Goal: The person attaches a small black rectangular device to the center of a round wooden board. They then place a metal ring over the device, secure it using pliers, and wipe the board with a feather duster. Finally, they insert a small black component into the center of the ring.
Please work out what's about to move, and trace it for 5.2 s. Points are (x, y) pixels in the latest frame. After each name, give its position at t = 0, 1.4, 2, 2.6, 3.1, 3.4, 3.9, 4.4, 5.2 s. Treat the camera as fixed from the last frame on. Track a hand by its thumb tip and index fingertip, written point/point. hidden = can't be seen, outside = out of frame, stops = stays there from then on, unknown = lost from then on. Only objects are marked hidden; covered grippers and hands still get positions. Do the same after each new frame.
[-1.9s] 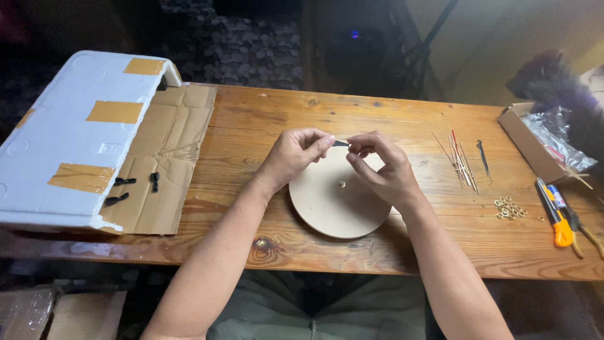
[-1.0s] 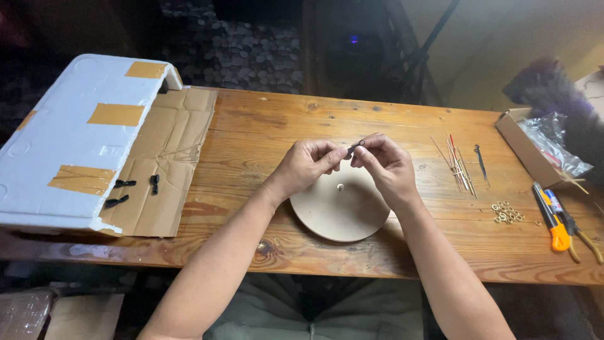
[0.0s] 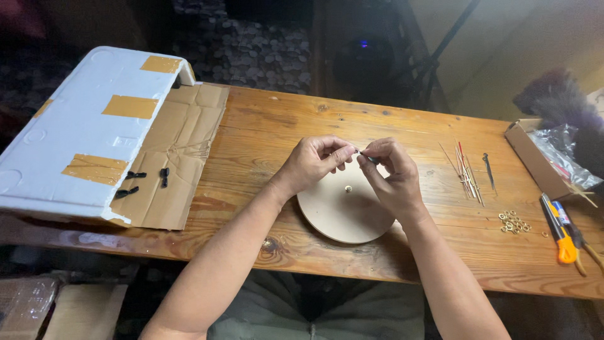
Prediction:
black clock hand: (369, 158) (365, 175) (365, 184) (365, 188) (362, 188) (361, 187) (354, 188) (357, 189) (359, 190)
left hand: (351, 151)/(356, 150) (352, 174)/(345, 178) (343, 184)/(344, 183) (346, 191)/(343, 189) (347, 191)/(344, 187) (346, 191)/(343, 188) (341, 190)/(342, 189) (334, 195)/(336, 196) (335, 199)/(338, 197)
right hand: (360, 157)/(365, 153) (358, 182)/(355, 174) (357, 193)/(357, 184) stops

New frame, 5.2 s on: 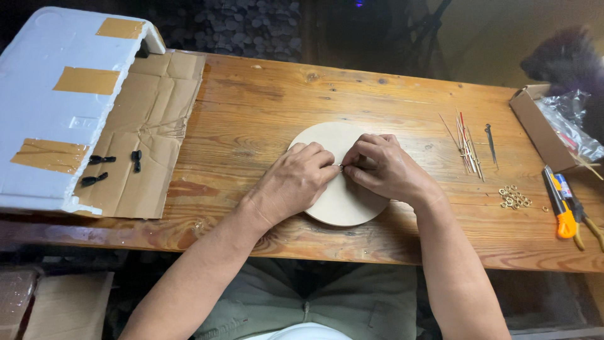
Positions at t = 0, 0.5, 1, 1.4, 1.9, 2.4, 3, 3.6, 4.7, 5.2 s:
right hand: (349, 173)/(350, 163) (349, 171)/(348, 163) (348, 173)/(349, 165) (349, 174)/(350, 165) (349, 174)/(350, 164) (348, 169)/(349, 163) (349, 166)/(349, 163) (348, 165)/(349, 164) (343, 161)/(351, 163) (342, 162)/(352, 163)

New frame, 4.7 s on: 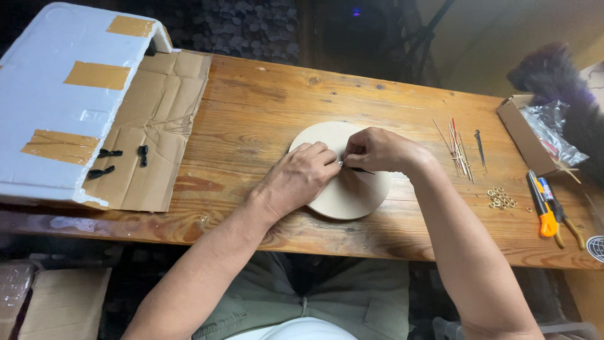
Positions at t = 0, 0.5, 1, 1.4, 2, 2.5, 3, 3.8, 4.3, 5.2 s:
left hand: (332, 169)/(332, 171) (331, 170)/(331, 172) (330, 174)/(330, 174) (330, 174)/(330, 176) (331, 175)/(328, 178) (330, 176)/(328, 179) (334, 163)/(330, 158) (344, 160)/(319, 127) stops

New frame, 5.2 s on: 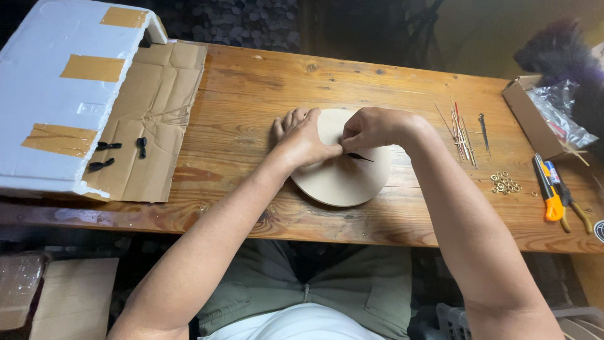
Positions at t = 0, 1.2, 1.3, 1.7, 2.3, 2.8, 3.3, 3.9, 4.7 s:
left hand: (342, 149)/(319, 113) (340, 150)/(318, 113) (341, 150)/(318, 113) (343, 149)/(317, 111) (341, 149)/(317, 112) (343, 149)/(318, 112) (344, 149)/(319, 112) (342, 149)/(317, 111) (338, 148)/(331, 108)
right hand: (339, 151)/(346, 149) (338, 151)/(346, 148) (337, 152)/(346, 149) (337, 152)/(348, 149) (338, 150)/(345, 148) (339, 152)/(345, 146) (339, 153)/(346, 149) (337, 153)/(347, 150) (351, 153)/(350, 154)

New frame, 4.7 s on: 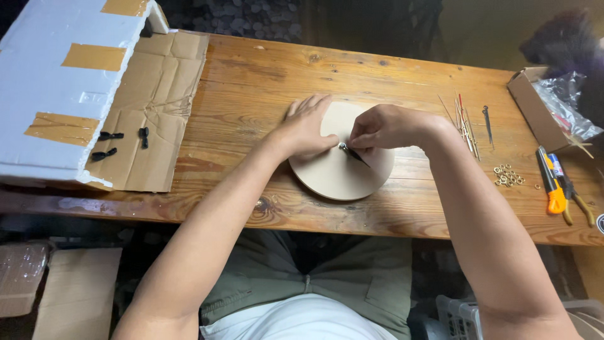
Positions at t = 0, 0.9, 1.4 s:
left hand: (340, 139)/(333, 99) (339, 146)/(318, 106) (340, 144)/(317, 105)

